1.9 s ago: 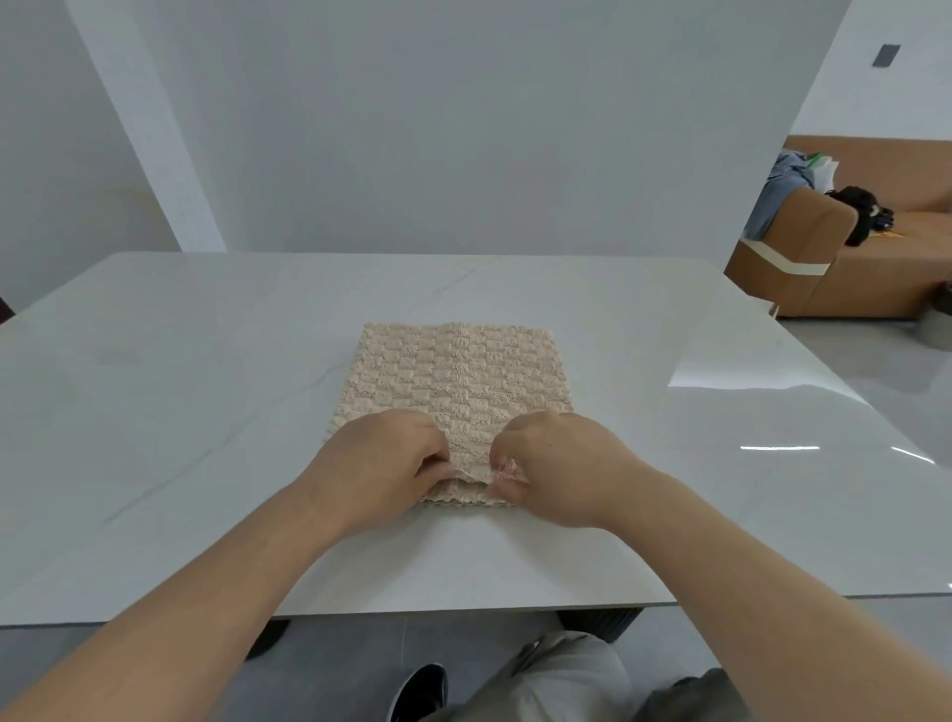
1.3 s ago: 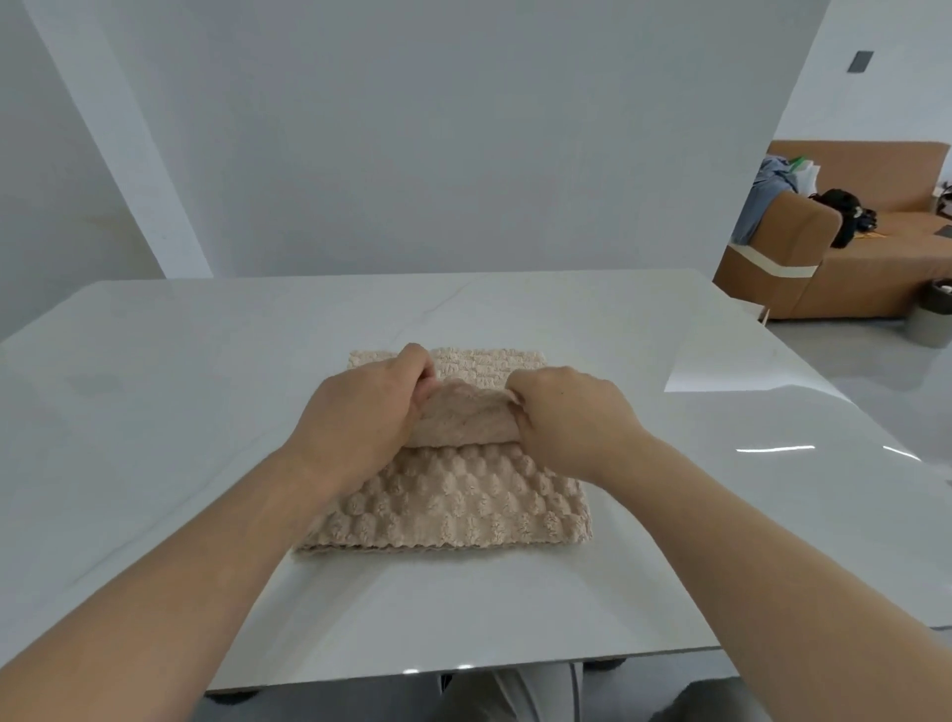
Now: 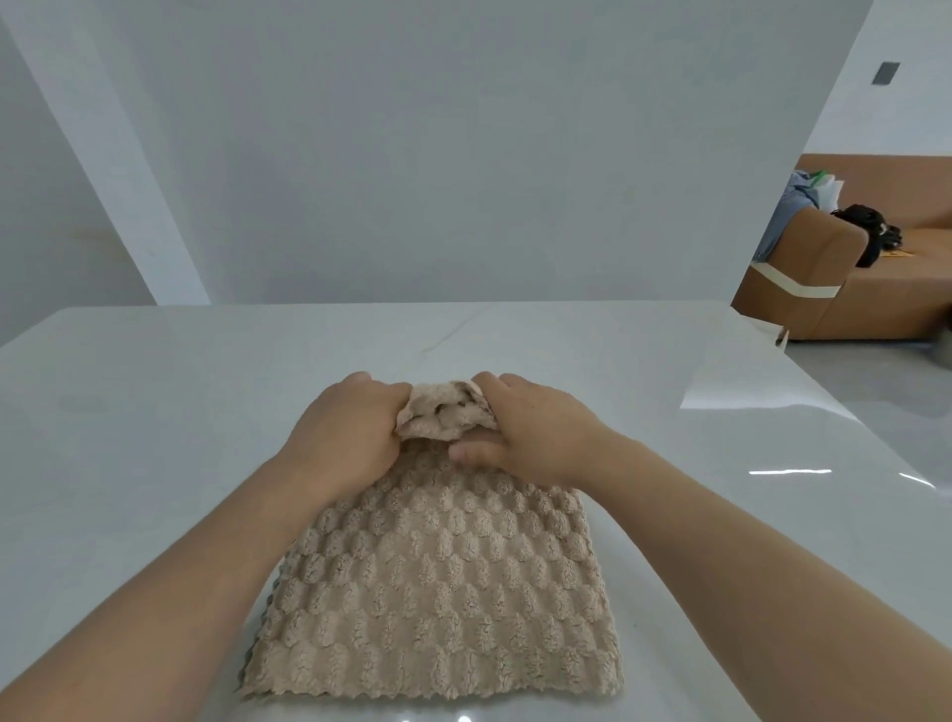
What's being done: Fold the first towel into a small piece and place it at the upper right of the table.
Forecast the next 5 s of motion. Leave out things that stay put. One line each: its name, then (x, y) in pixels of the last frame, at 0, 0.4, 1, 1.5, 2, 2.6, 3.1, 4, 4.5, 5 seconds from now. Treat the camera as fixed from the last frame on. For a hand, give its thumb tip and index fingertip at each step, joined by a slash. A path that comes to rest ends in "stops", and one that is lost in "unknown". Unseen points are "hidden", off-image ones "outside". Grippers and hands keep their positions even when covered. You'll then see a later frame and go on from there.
beige basket-weave towel: (445, 411) (454, 393) (669, 435) (751, 500) (731, 496) (706, 474) (711, 470) (710, 467) (714, 464) (706, 470)
left hand: (376, 426)/(395, 431) (433, 448)/(429, 399) (614, 482)/(626, 450) (728, 515)/(680, 490) (694, 511)/(680, 462) (650, 460)/(644, 420) (636, 443)/(635, 422) (613, 425)/(632, 407) (616, 413)/(626, 403) (614, 427)/(615, 407)
right hand: (457, 446)/(480, 405) (496, 403)/(502, 400) (717, 461)/(714, 435) (793, 489)/(770, 488) (772, 483)/(789, 452) (793, 470)/(786, 432) (776, 465)/(817, 449) (844, 430)/(809, 405) (838, 431)/(806, 405) (830, 439)/(793, 421)

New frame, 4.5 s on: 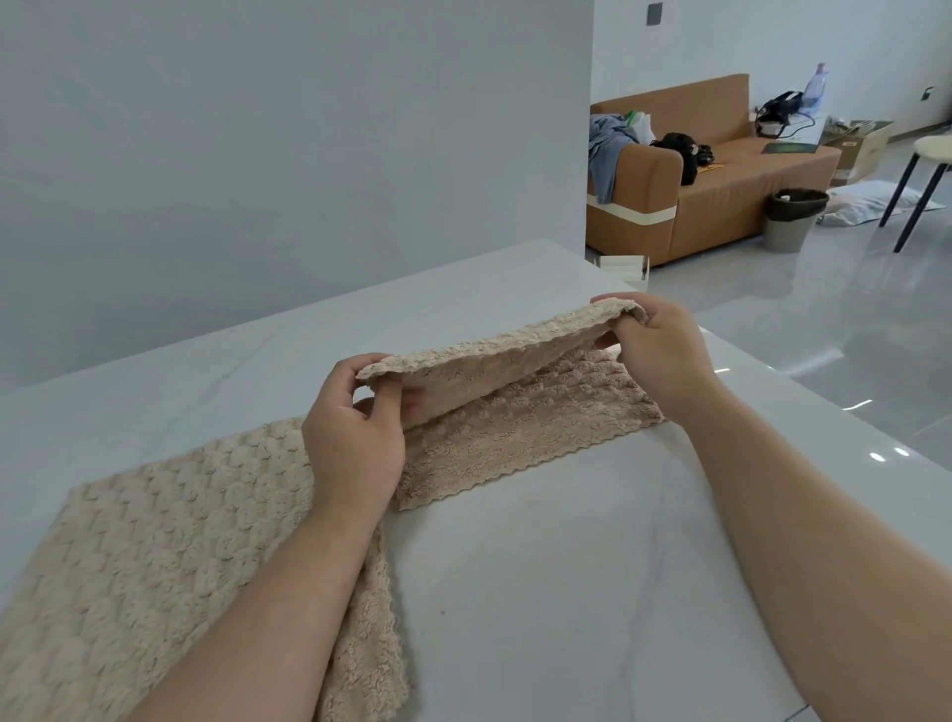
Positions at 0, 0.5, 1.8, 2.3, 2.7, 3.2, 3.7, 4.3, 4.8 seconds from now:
beige basket-weave towel: (513, 395) (514, 404) (519, 412) (515, 412) (518, 410) (519, 410) (521, 411) (519, 418) (518, 420)
left hand: (386, 376)/(390, 360) (401, 391)/(400, 370) (438, 478)/(433, 481) (469, 478)/(431, 493) (464, 479)/(454, 489) (464, 477)/(451, 491) (501, 383)/(492, 352) (479, 401)/(433, 378) (498, 399)/(481, 366)
right hand: (622, 319)/(585, 303) (619, 330)/(579, 324) (635, 388)/(605, 389) (631, 396)/(604, 386) (638, 378)/(624, 378) (650, 394)/(628, 392) (528, 368)/(526, 332) (565, 366)/(576, 341) (518, 385)/(499, 352)

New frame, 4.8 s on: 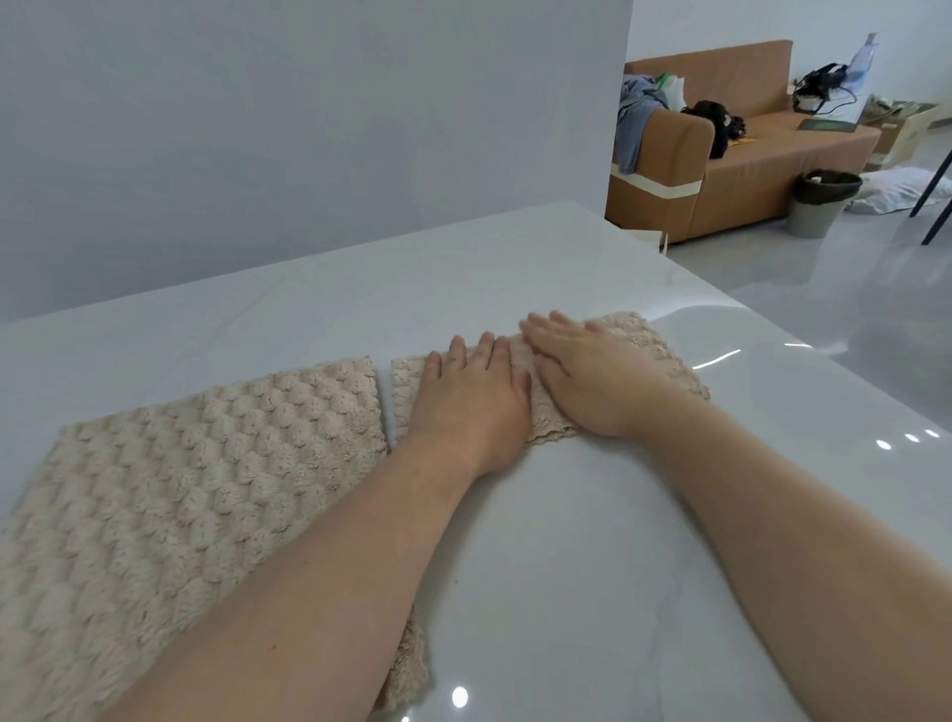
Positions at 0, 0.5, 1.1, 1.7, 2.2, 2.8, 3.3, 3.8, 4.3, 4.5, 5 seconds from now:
beige basket-weave towel: (538, 387) (539, 384) (542, 385) (539, 387) (555, 379) (560, 366) (560, 365) (568, 359) (569, 368) (559, 387) (466, 404)
left hand: (520, 362)/(502, 327) (492, 366)/(417, 343) (506, 374)/(439, 345) (503, 374)/(454, 341) (604, 412)/(541, 331) (579, 385)/(544, 339) (559, 359)/(527, 303) (603, 411)/(544, 328) (618, 412)/(547, 334) (587, 360)/(525, 306) (432, 308)/(431, 352)
right hand: (542, 349)/(523, 313) (609, 331)/(620, 317) (586, 342)/(589, 313) (580, 345)/(581, 312) (655, 305)/(691, 323) (618, 299)/(650, 282) (597, 270)/(605, 235) (597, 267)/(592, 235) (586, 275)/(579, 241) (587, 276)/(582, 244) (460, 379)/(449, 312)

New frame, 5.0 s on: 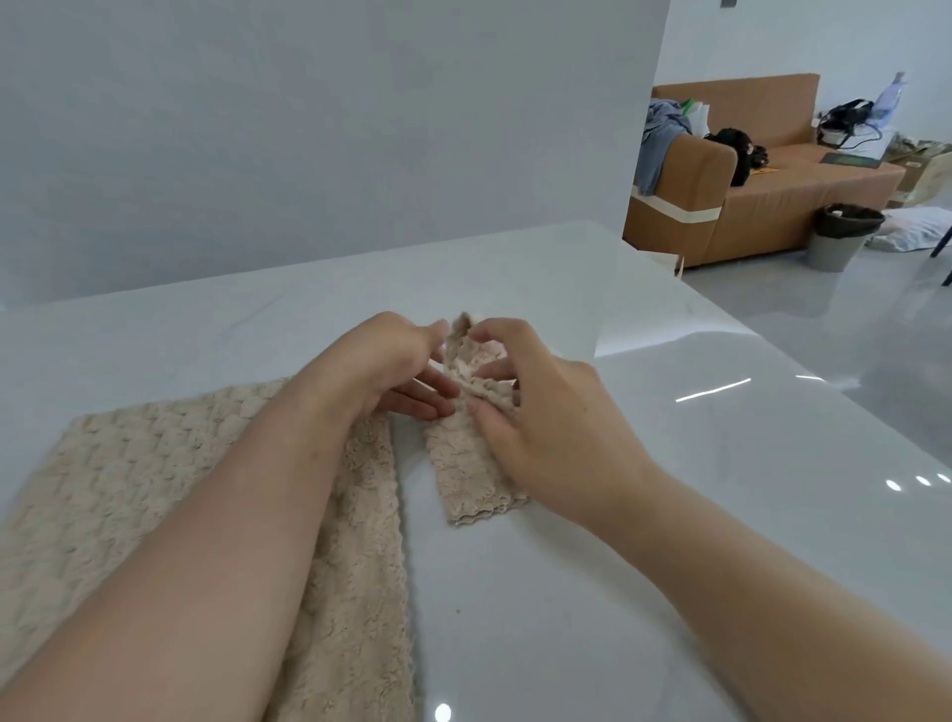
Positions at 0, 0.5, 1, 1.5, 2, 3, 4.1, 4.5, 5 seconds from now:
beige basket-weave towel: (479, 424) (485, 421) (486, 415) (487, 416) (493, 432) (468, 370) (533, 361) (537, 366) (467, 355)
left hand: (450, 323)/(445, 366) (460, 363)/(456, 372) (464, 351)/(465, 355) (458, 367)/(461, 360) (460, 379)/(423, 395) (460, 265)/(463, 229) (486, 267)/(477, 284) (482, 271)/(472, 294) (407, 294)/(410, 315)
right hand: (476, 399)/(470, 331) (477, 470)/(453, 426) (495, 474)/(460, 465) (494, 475)/(471, 478) (493, 414)/(483, 408) (533, 351)/(566, 378) (591, 286)/(569, 310) (589, 291)/(584, 322) (529, 394)/(519, 316)

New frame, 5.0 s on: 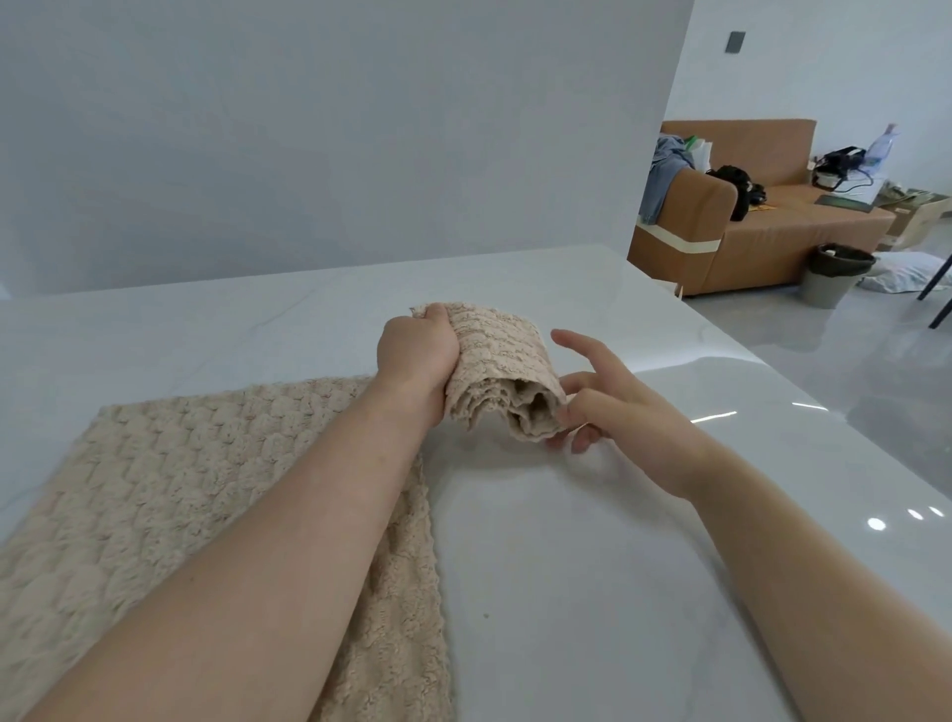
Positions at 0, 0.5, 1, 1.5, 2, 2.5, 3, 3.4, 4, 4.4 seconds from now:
beige basket-weave towel: (495, 369) (528, 370) (527, 367) (515, 355) (570, 375) (563, 391) (570, 404) (555, 401) (572, 354) (557, 305)
left hand: (438, 306)/(439, 327) (459, 307)/(458, 329) (443, 308)/(440, 328) (431, 286)/(427, 305) (534, 279)/(520, 295) (507, 313)/(494, 325) (505, 313)/(507, 344) (480, 318)/(488, 366) (513, 303)/(505, 321) (512, 295)/(501, 282)
right hand: (559, 409)/(549, 334) (575, 405)/(584, 333) (620, 398)/(597, 355) (580, 401)/(551, 380) (623, 319)/(576, 349) (627, 324)/(620, 374) (640, 320)/(622, 364) (607, 331)/(590, 371) (640, 300)/(634, 321) (593, 283)/(599, 278)

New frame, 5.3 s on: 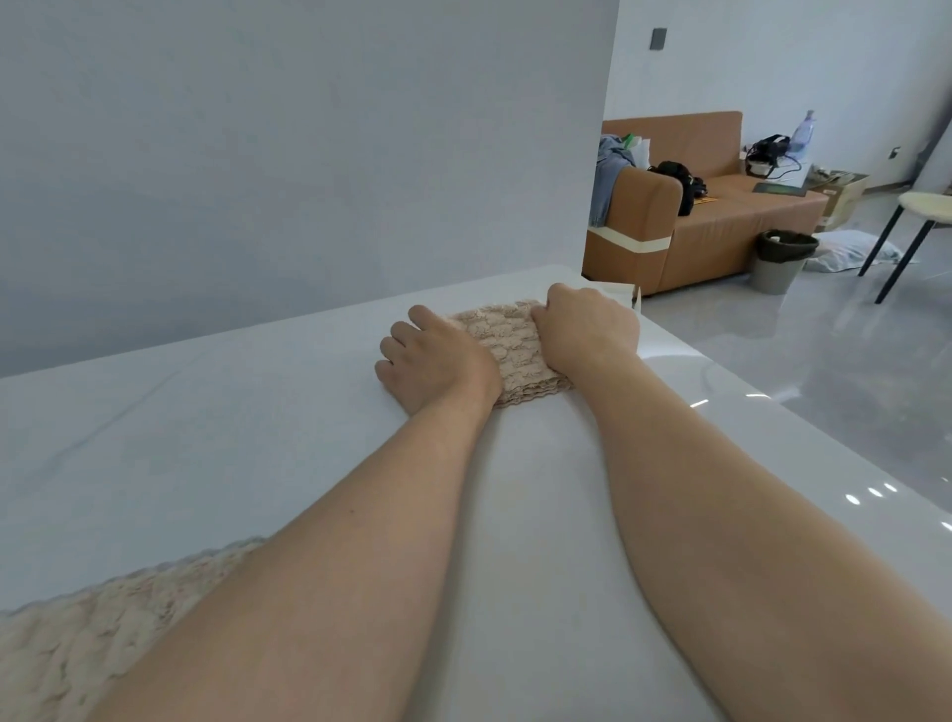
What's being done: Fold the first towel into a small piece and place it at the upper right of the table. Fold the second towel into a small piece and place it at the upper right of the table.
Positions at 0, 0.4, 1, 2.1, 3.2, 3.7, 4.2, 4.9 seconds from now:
beige bubble-textured towel: (97, 648) (97, 648) (97, 648) (97, 648) (97, 648) (278, 601) (266, 613) (247, 656)
left hand: (454, 342)/(422, 324) (480, 347)/(487, 322) (514, 341)/(480, 314) (262, 480)/(327, 486) outside outside outside outside
right hand: (544, 300)/(558, 306) (545, 307)/(537, 292) (564, 330)/(527, 306) (418, 424)/(377, 417) (189, 672)/(251, 627) (185, 708)/(209, 686) (145, 709)/outside outside

